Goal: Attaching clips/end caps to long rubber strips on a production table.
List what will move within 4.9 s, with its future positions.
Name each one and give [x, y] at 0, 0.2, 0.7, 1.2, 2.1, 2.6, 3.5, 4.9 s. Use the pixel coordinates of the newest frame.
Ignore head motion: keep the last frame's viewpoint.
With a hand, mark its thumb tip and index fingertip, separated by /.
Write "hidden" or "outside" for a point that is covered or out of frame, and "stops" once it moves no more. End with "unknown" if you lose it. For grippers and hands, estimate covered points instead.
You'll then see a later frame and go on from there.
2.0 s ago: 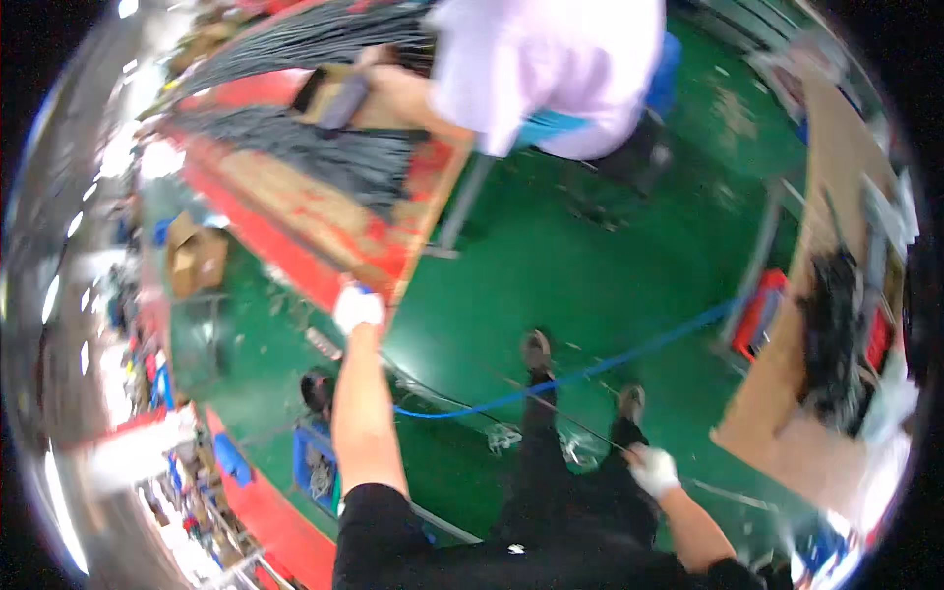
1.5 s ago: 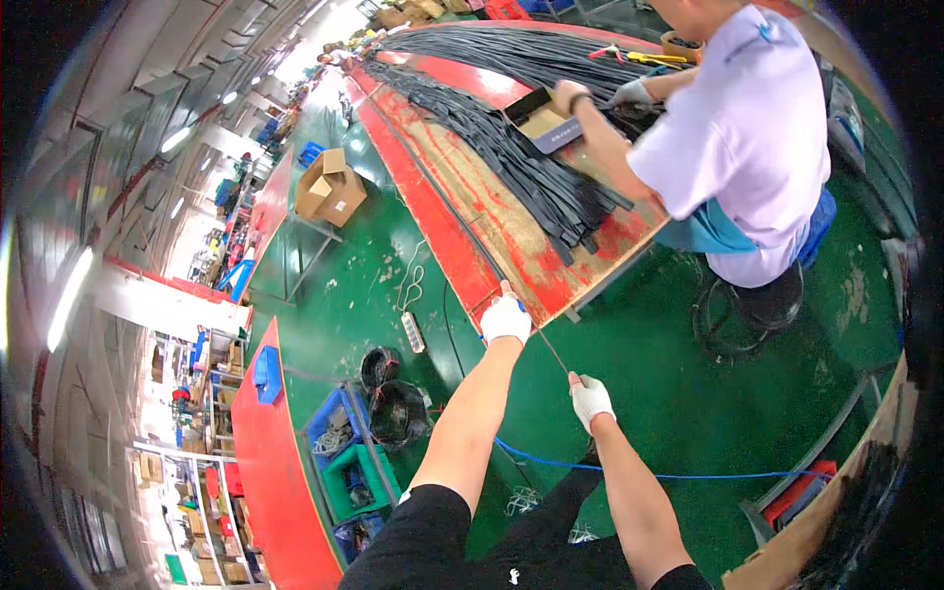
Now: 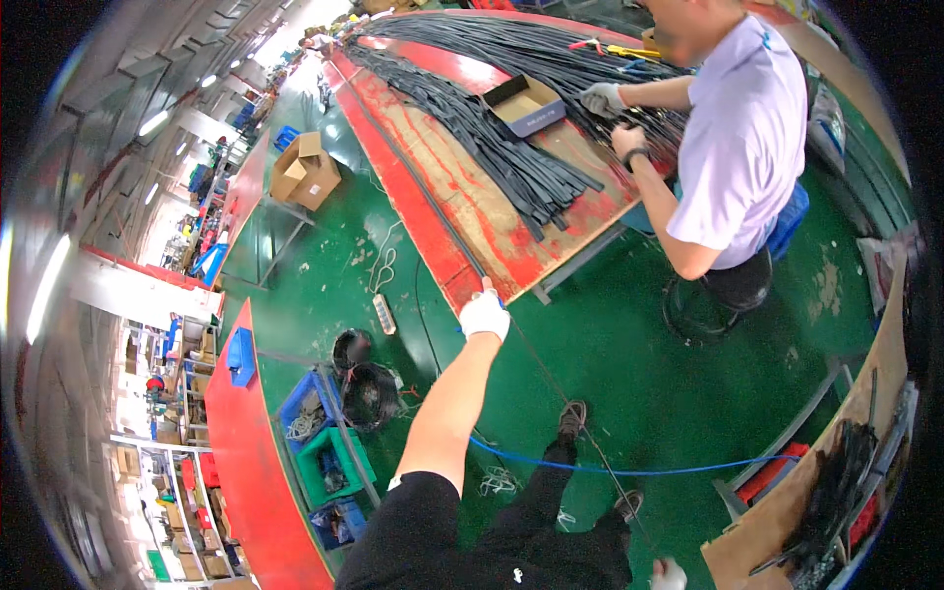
blue air blow gun with hose: [500, 305] [464, 332] [458, 327] [477, 318] [466, 335] [550, 390] [508, 360] [520, 367]
long black rubber sleeve: [417, 180] [411, 179] [427, 176] [429, 164] [424, 180] [466, 231] [446, 228] [463, 243]
thin cable with metal tip and pull cord: [587, 431] [547, 381] [579, 450] [557, 346] [558, 372] [609, 468] [582, 445] [575, 430]
left hand: [495, 302]/[482, 280] [494, 306]/[481, 283] [490, 302]/[482, 279] [509, 296]/[503, 270] [503, 315]/[495, 286] [542, 395]/[538, 354] [507, 371]/[494, 330] [518, 378]/[506, 334]
right hand: [655, 566]/[661, 560] [571, 407]/[566, 423] [637, 550]/[638, 552] [570, 357]/[572, 374] [577, 386]/[574, 399] [623, 485]/[621, 497] [616, 498]/[614, 505] [595, 457]/[597, 467]

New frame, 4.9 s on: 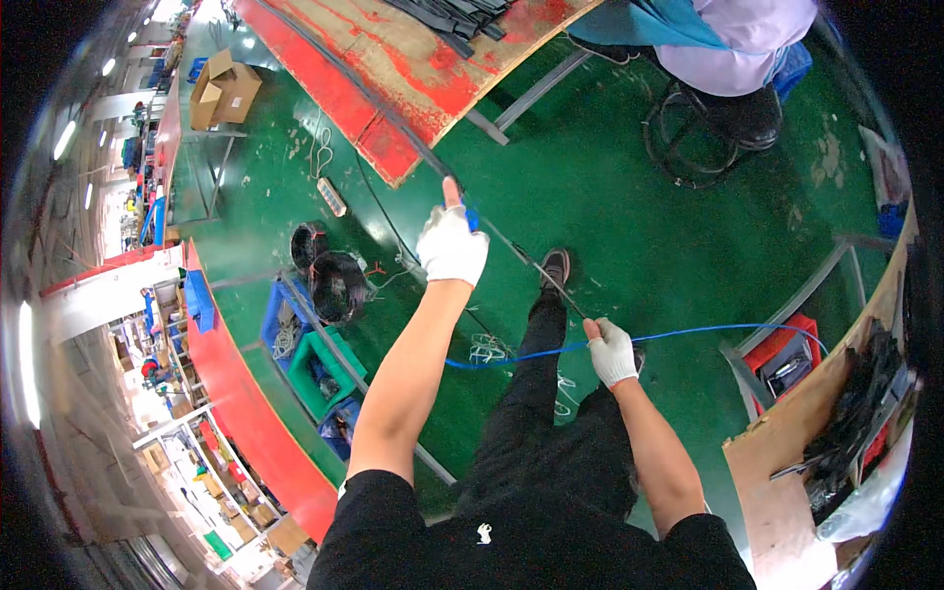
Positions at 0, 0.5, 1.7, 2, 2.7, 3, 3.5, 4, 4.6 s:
blue air blow gun with hose: [470, 220] [464, 215] [469, 211] [460, 224] [457, 210] [460, 210] [443, 218] [449, 221] [452, 221]
long black rubber sleeve: [361, 86] [363, 86] [372, 86] [366, 95] [376, 90] [382, 92] stops
thin cable with metal tip and pull cord: [558, 289] [535, 266] [500, 239] [494, 244] [497, 237] [496, 238] [493, 236] [486, 237] [488, 247]
left hand: [471, 234]/[443, 181] [467, 230]/[439, 179] [465, 222]/[446, 173] [462, 231]/[443, 180] [462, 222]/[449, 168] [459, 218]/[454, 164] [455, 225]/[444, 170] [454, 235]/[443, 171] [460, 235]/[443, 167]
right hand: [587, 322]/[591, 333] [566, 299]/[567, 300] [505, 250]/[514, 257] [503, 259]/[512, 267] [506, 255]/[517, 264] [505, 260]/[517, 270] [507, 257]/[513, 274] [466, 197]/[469, 202] [461, 207]/[464, 208]

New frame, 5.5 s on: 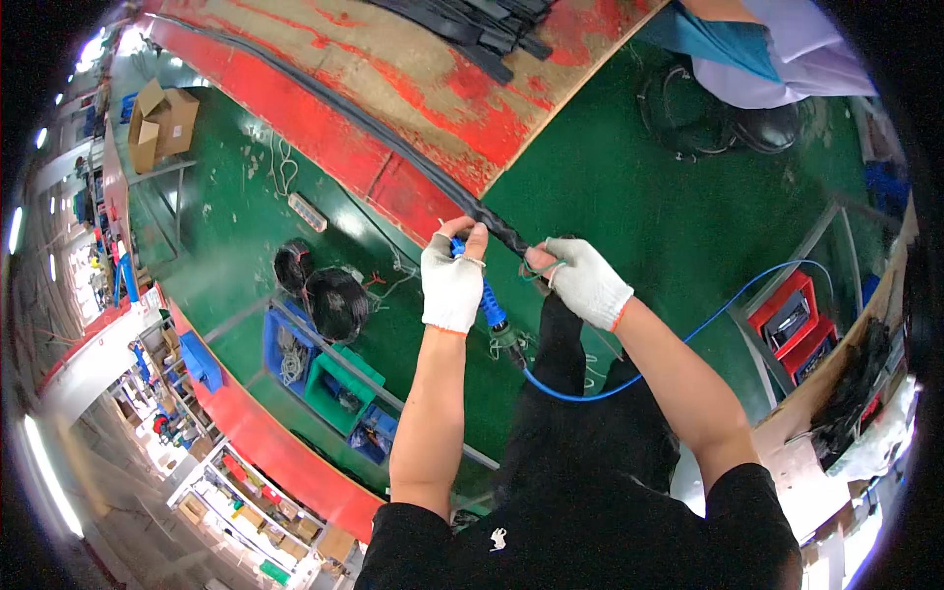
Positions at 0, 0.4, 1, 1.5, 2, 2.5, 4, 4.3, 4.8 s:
blue air blow gun with hose: [490, 305] [511, 316] [488, 296] [480, 282] [535, 291] [479, 257] [540, 286] [528, 284] [520, 293]
long black rubber sleeve: [361, 118] [381, 126] [372, 128] [385, 134] [401, 142] [398, 141] [412, 153] [405, 153] [389, 161]
thin cable with metal tip and pull cord: [537, 271] [549, 267] [557, 288] [564, 284] [568, 289] [562, 289] [566, 291] [556, 303] [555, 301]
left hand: [480, 226]/[477, 226] [500, 239]/[493, 232] [468, 217]/[461, 214] [461, 223]/[430, 197] [521, 254]/[489, 232] [496, 233]/[440, 216] [544, 307]/[505, 248] [531, 301]/[483, 251] [522, 306]/[485, 254]
right hand: [524, 251]/[529, 277] [532, 245]/[539, 268] [525, 251]/[530, 267] [527, 241]/[527, 251] [527, 238]/[525, 241] [522, 245]/[516, 240] [526, 240]/[529, 243] [525, 254]/[519, 251] [520, 270]/[515, 259]

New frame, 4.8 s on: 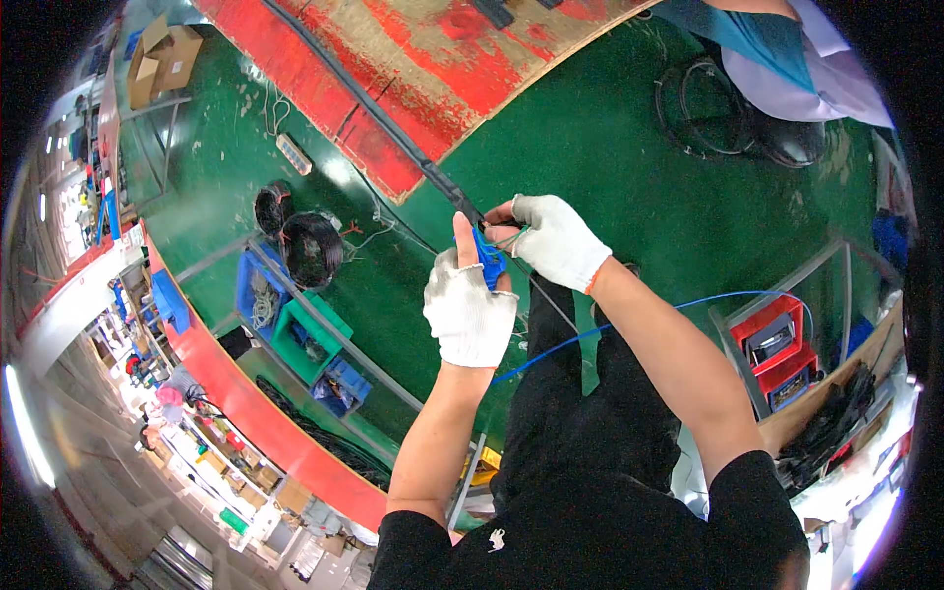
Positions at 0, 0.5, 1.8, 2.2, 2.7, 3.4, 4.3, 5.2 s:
blue air blow gun with hose: [490, 261] [482, 260] [438, 236] [450, 240] [464, 258] [463, 259] [434, 212] [433, 197]
long black rubber sleeve: [366, 100] [365, 107] [337, 80] [335, 76] [352, 84] [355, 96] [346, 91] [342, 81]
thin cable with metal tip and pull cord: [528, 276] [524, 278] [514, 235] [510, 239] [501, 265] [503, 276] [490, 242] [478, 226]
left hand: [491, 276]/[455, 212] [483, 274]/[450, 207] [459, 248]/[451, 185] [459, 262]/[446, 184] [467, 269]/[447, 202] [466, 272]/[438, 207] [446, 224]/[418, 166] [427, 207]/[414, 148]
right hand: [494, 236]/[490, 222] [491, 238]/[493, 228] [480, 181]/[473, 178] [456, 173]/[457, 189] [437, 182]/[446, 197] [472, 246]/[476, 237] [471, 226]/[480, 223] [454, 199]/[464, 202]

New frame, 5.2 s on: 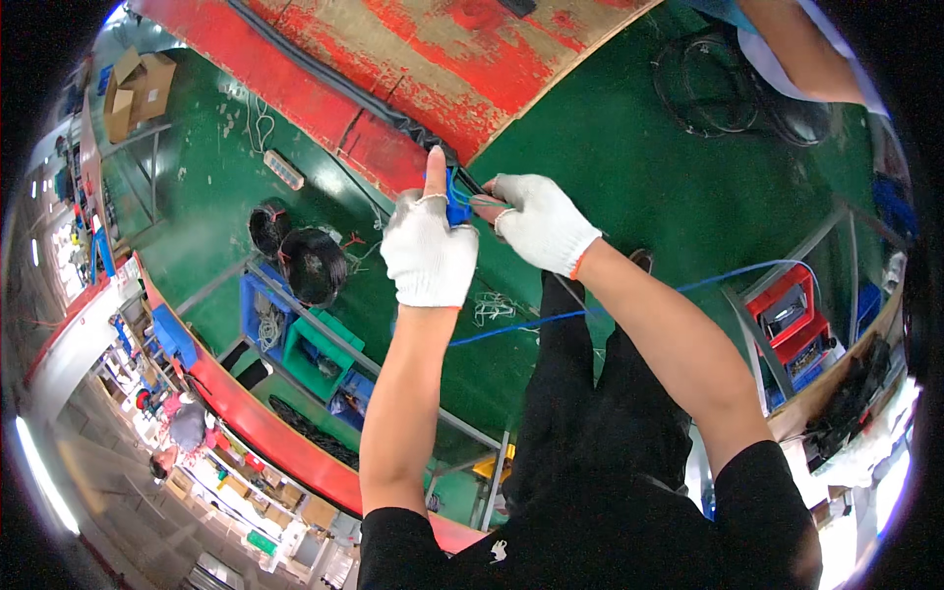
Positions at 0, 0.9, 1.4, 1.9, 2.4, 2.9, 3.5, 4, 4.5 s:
blue air blow gun with hose: [456, 205] [441, 215] [428, 203] [413, 222] [458, 189] [405, 213] [436, 121] [434, 167] [448, 260]
long black rubber sleeve: [339, 83] [334, 92] [334, 89] [340, 94] [326, 88] [305, 69] outside hidden [334, 7]
thin cable with metal tip and pull cord: [509, 233] [482, 231] [504, 217] [519, 227] [544, 233] [511, 222] [512, 190] [617, 154] [597, 156]
left hand: [450, 217]/[429, 152] [442, 229]/[416, 165] [439, 231]/[429, 164] [435, 216]/[433, 156] [466, 212]/[433, 145] [386, 143]/[347, 136] [428, 79]/[398, 42] [443, 146]/[411, 117] [448, 251]/[441, 245]
right hand: [480, 206]/[489, 207] [477, 238]/[482, 228] [452, 182]/[466, 163] [461, 151]/[469, 167] [460, 152]/[474, 165] [436, 153]/[453, 160] [459, 118]/[470, 127] [499, 52]/[500, 67] [529, 94]/[525, 96]

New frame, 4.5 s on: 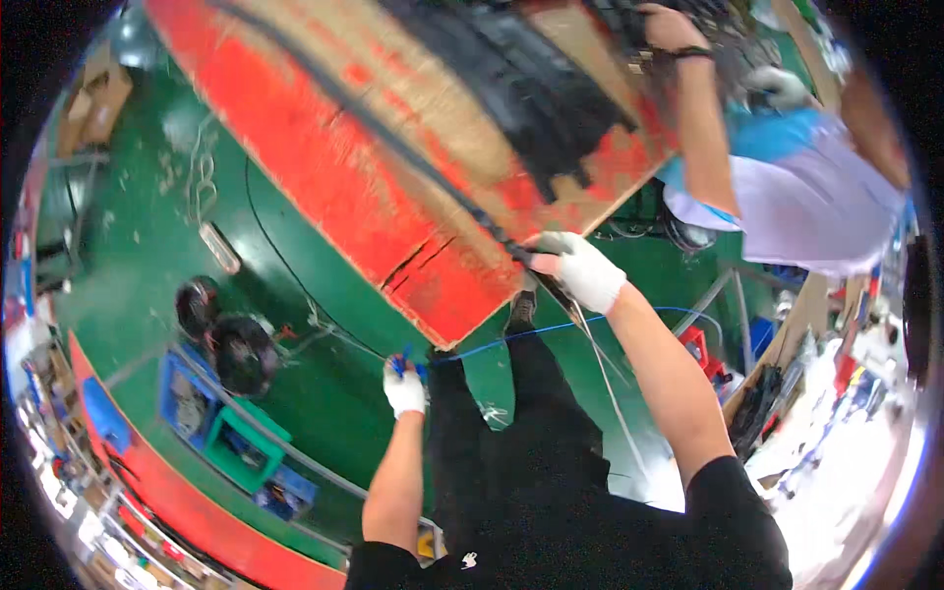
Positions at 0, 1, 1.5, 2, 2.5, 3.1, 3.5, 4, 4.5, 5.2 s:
blue air blow gun with hose: [407, 367] [405, 339] stops
long black rubber sleeve: [376, 128] [477, 191] [355, 132] [337, 121] [357, 147] [366, 169] [370, 170] [348, 133] [332, 113] [337, 130]
thin cable with metal tip and pull cord: [572, 310] [541, 337] [564, 366] [554, 371] [537, 381] [525, 358] [527, 355] [546, 379] [525, 367] [514, 365]
left hand: [408, 360]/[399, 354] [347, 344]/[345, 343] [407, 195]/[416, 203] [369, 174]/[375, 180] [361, 166]/[366, 172] [410, 219]/[408, 244] [402, 217]/[404, 229] [432, 243]/[425, 254] [430, 249]/[428, 250] [429, 244]/[426, 257]
right hand: [532, 263]/[521, 257] [526, 282]/[529, 296] [506, 291]/[515, 309] [495, 308]/[503, 304] [481, 315]/[487, 311] [487, 302]/[477, 317] [483, 301]/[487, 326] [484, 285]/[486, 313] [471, 292]/[479, 307] [463, 305]/[475, 321]

